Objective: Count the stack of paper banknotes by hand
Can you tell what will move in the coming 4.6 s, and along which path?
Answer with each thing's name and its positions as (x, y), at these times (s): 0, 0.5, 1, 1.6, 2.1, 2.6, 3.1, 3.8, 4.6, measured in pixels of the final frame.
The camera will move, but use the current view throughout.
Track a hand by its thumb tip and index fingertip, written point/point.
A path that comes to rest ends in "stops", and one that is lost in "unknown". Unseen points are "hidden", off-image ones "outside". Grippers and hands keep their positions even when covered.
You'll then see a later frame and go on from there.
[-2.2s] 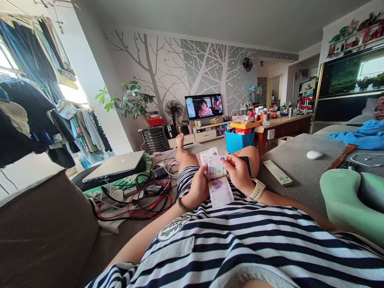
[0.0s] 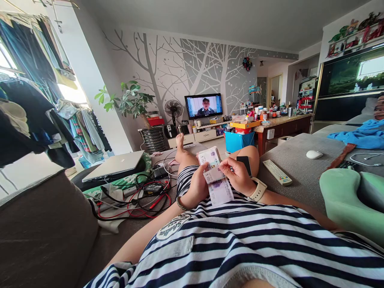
right hand: (220, 166)/(221, 171) (221, 165)/(221, 171) (227, 163)/(223, 174) (220, 160)/(227, 167) (221, 162)/(223, 169) (219, 164)/(222, 168) (221, 162)/(222, 168) (220, 165)/(218, 168) (221, 164)/(222, 170)

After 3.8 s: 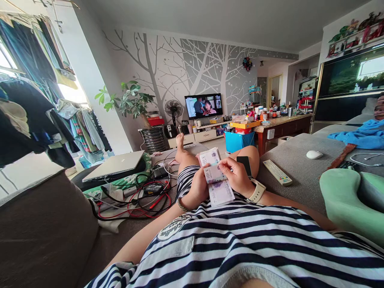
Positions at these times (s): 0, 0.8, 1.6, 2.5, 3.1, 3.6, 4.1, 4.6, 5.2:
left hand: (210, 159)/(219, 161) (211, 162)/(214, 163) (212, 162)/(215, 163) (210, 163)/(214, 158) (210, 164)/(215, 159) (211, 163)/(212, 156) unknown

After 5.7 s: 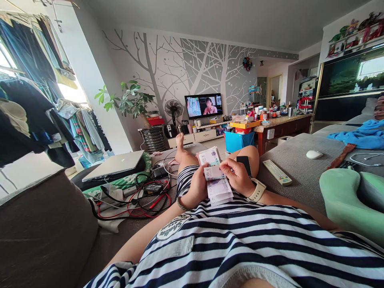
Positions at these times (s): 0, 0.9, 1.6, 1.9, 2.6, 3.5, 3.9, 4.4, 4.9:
left hand: (210, 163)/(212, 166) (212, 166)/(213, 160) (211, 164)/(215, 157) stops
right hand: (221, 166)/(220, 172) (218, 162)/(225, 165) (220, 164)/(225, 172) (220, 165)/(223, 170) (221, 164)/(225, 172) stops

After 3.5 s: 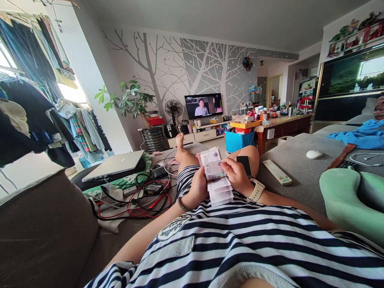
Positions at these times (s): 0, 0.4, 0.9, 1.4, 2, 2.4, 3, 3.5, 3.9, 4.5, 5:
left hand: (210, 160)/(215, 155) (211, 160)/(217, 157) (211, 164)/(216, 156) (210, 160)/(216, 156) (210, 162)/(216, 156) (211, 164)/(216, 157) (211, 164)/(216, 159) (211, 164)/(216, 159) (213, 163)/(216, 157) (212, 162)/(212, 165) (212, 161)/(212, 166)

